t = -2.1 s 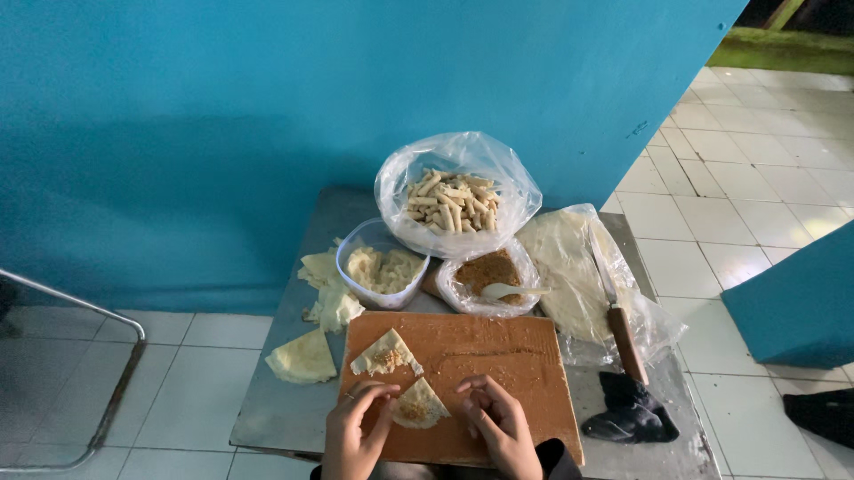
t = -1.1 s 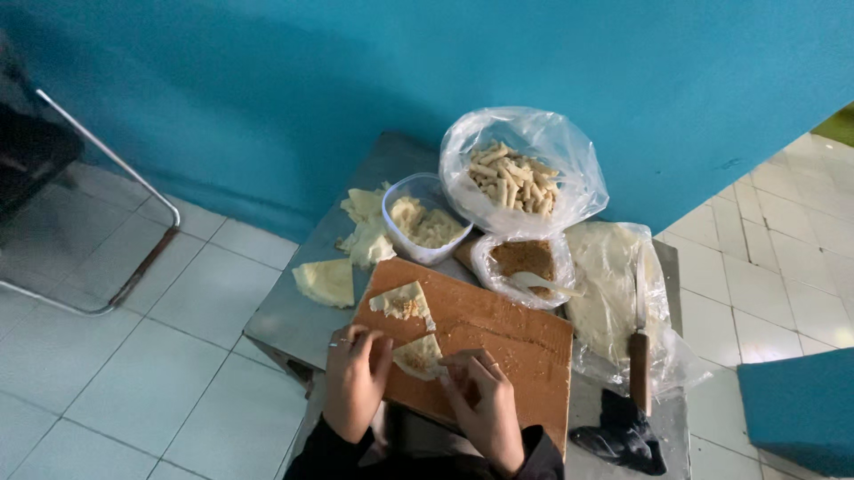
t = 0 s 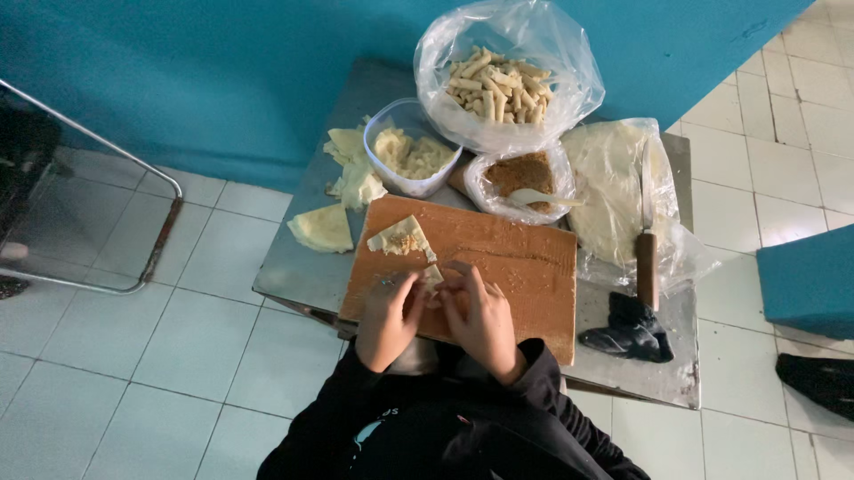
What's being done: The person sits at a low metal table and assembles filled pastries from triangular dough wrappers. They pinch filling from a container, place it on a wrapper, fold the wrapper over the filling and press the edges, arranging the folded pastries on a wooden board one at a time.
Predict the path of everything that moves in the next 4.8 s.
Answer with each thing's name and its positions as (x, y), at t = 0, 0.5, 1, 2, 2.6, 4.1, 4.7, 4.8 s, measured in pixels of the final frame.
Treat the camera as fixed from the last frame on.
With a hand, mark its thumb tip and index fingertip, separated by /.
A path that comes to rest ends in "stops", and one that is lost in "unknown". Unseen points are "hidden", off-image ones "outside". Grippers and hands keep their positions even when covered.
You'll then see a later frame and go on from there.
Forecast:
left hand: (423, 293)/(421, 271) (409, 297)/(423, 278) (416, 287)/(419, 268) (419, 284)/(420, 279) (420, 290)/(422, 283) (416, 283)/(415, 277) (407, 284)/(421, 266) (409, 286)/(422, 268)
right hand: (444, 293)/(450, 264) (433, 310)/(448, 250) (439, 294)/(447, 259) (432, 290)/(435, 278) (436, 295)/(432, 273) (429, 297)/(428, 283) (430, 285)/(433, 277) (427, 290)/(432, 279)

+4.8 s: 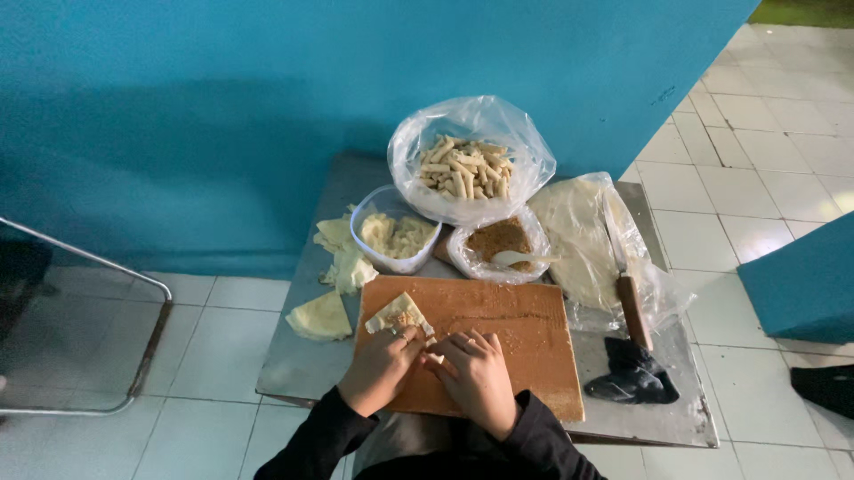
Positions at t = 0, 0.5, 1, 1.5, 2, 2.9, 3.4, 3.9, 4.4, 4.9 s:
filled triangular dough wrapper: (432, 355) (429, 353) (432, 349) hidden hidden hidden hidden (431, 336) (459, 359) (457, 365)
left hand: (411, 363)/(421, 343) (414, 359)/(419, 343) (414, 354)/(415, 341) (469, 377)/(473, 359) (414, 349)/(419, 334) (414, 350)/(418, 333) (426, 350)/(427, 336) (430, 350)/(430, 330) (454, 368)/(452, 354) (457, 372)/(450, 342)
right hand: (429, 365)/(432, 353) (434, 364)/(436, 351) (433, 352)/(435, 338) (440, 360)/(441, 345) (436, 355)/(435, 338) (437, 350)/(437, 335) (439, 356)/(439, 343) (448, 351)/(446, 333) (478, 350)/(461, 350) (466, 377)/(469, 360)

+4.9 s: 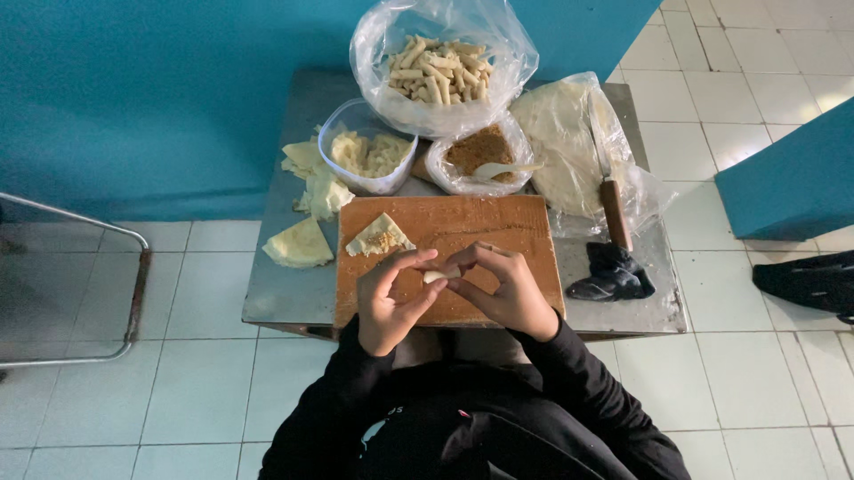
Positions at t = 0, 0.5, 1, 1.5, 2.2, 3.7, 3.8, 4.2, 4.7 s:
filled triangular dough wrapper: (440, 275) (451, 283) hidden hidden (557, 71) hidden hidden hidden hidden
left hand: (442, 281)/(432, 252) (388, 255)/(386, 242) (359, 246)/(347, 243) (358, 248)/(354, 243) (356, 248)/(343, 240) (383, 242)/(382, 219) (382, 245)/(385, 224) (377, 258)/(388, 231) (372, 249)/(381, 223)
right hand: (450, 286)/(452, 268) (472, 280)/(464, 265) (435, 207)/(434, 187) (550, 143)/(548, 135) (564, 81)/(570, 78) (402, 246)/(411, 234) (403, 246)/(411, 235) (407, 241)/(408, 232) (404, 236)/(399, 218)

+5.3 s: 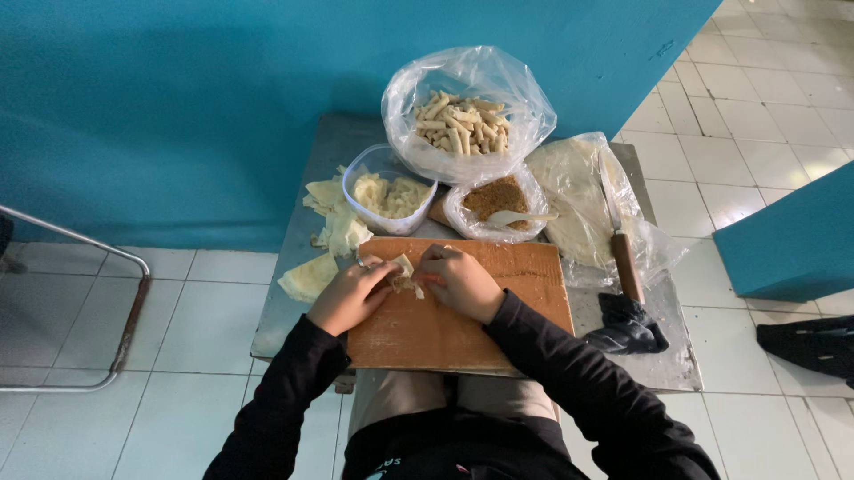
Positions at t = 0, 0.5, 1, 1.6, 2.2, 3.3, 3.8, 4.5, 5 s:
right hand: (424, 284)/(416, 276) (418, 272)/(413, 266) (416, 278)/(406, 269) (406, 292)/(405, 275) (406, 293)/(407, 276) (425, 279)/(420, 273) (424, 282)/(412, 269) (421, 278)/(416, 270) (427, 281)/(413, 268)

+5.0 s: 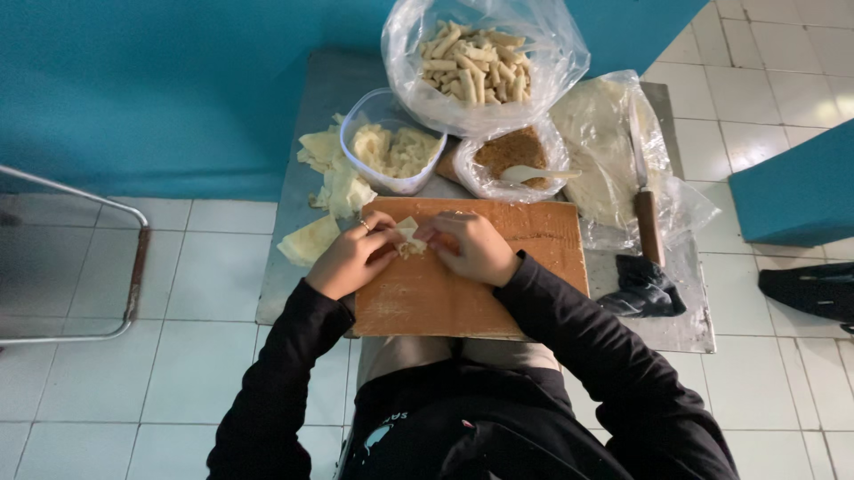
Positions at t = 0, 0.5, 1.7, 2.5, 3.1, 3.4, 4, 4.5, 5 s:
left hand: (394, 254)/(400, 241) (397, 251)/(400, 239) (399, 241)/(394, 234) (403, 238)/(398, 233) (398, 234)/(397, 230) (395, 243)/(402, 231) (401, 243)/(403, 227) (409, 252)/(404, 243) (407, 243)/(405, 241)
right hand: (437, 249)/(422, 235) (425, 246)/(417, 236) (414, 263)/(412, 250) (411, 243)/(417, 232) (422, 239)/(414, 229) (423, 244)/(409, 228) (418, 249)/(414, 229) (426, 255)/(420, 245) (423, 251)/(417, 244)

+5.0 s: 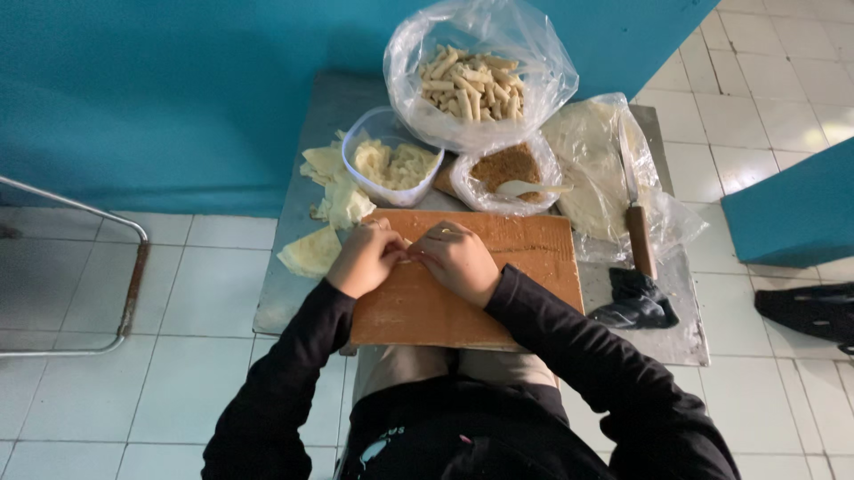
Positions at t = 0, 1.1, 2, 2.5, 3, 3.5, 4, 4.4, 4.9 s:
filled triangular dough wrapper: (407, 252) (405, 247) (407, 238) (409, 233) (417, 238) (431, 263) hidden hidden hidden
stack of triangular dough wrappers: (310, 252) (310, 252) (310, 252) (310, 252) (310, 252) (310, 252) (310, 252) (322, 243) (291, 233)
left hand: (405, 253)/(403, 250) (402, 258)/(400, 244) (399, 242)/(397, 238) (396, 246)/(400, 221) (405, 247)/(407, 232) (411, 266)/(417, 259) (320, 268)/(324, 242) (326, 260)/(326, 247) (272, 234)/(269, 232)
right hand: (420, 260)/(414, 253) (421, 262)/(413, 249) (422, 250)/(411, 236) (421, 245)/(406, 224) (433, 241)/(421, 230) (443, 266)/(439, 253) (499, 113)/(492, 96) (518, 209)/(512, 195) (522, 240)/(517, 226)

